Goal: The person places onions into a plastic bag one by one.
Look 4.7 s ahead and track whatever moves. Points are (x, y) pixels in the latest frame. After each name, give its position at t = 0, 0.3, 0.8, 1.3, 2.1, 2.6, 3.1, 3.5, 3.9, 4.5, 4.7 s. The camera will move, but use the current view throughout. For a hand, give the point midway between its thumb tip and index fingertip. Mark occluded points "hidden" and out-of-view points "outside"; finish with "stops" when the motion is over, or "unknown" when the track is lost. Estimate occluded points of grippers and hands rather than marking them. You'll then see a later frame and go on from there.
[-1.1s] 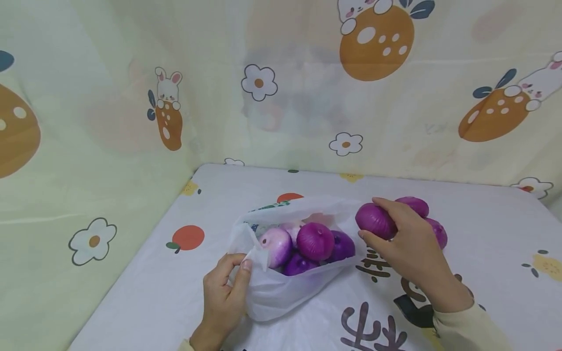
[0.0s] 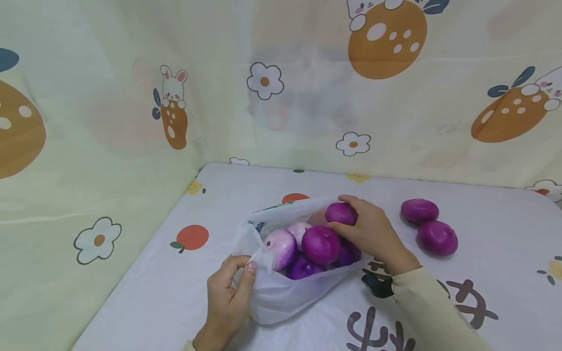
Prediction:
purple onion: (341, 215) (336, 217) (331, 222) stops
purple onion: (437, 238) (437, 238) (437, 238) (437, 238) (437, 238) (436, 238) (435, 238) (434, 237) (433, 231) (426, 225) (422, 223)
right hand: (342, 210) (339, 210) (341, 212) (368, 214) (438, 213) (434, 226) (434, 230) (433, 229) (431, 224) (420, 215) (416, 216)

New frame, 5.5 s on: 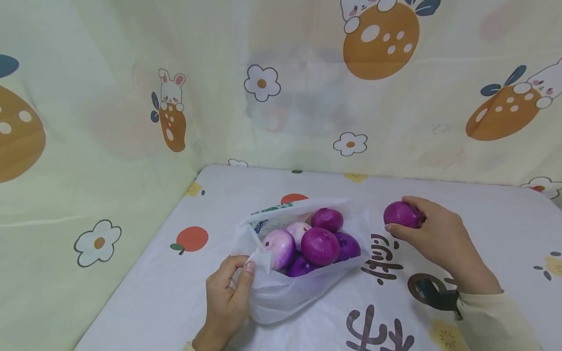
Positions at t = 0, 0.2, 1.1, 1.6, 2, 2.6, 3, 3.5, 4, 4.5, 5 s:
purple onion: (401, 216) (397, 217) (349, 208) (329, 207) (320, 210) (313, 212) stops
right hand: (399, 213) (393, 213) (350, 203) (330, 203) (326, 206) (325, 205) (331, 201) (376, 191) (411, 195) (416, 201) (415, 204)

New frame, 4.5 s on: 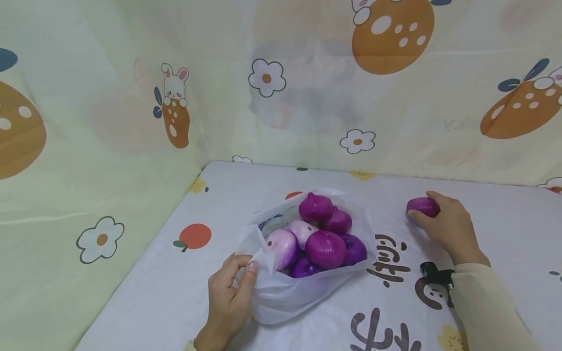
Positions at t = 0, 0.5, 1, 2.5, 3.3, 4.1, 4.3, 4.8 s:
flattish purple onion: (422, 208) (422, 209) (421, 204) (387, 193) (363, 200) (315, 212) (307, 216) (300, 223)
right hand: (425, 201) (424, 204) (422, 198) (390, 187) (369, 193) (325, 207) (315, 213) (312, 218)

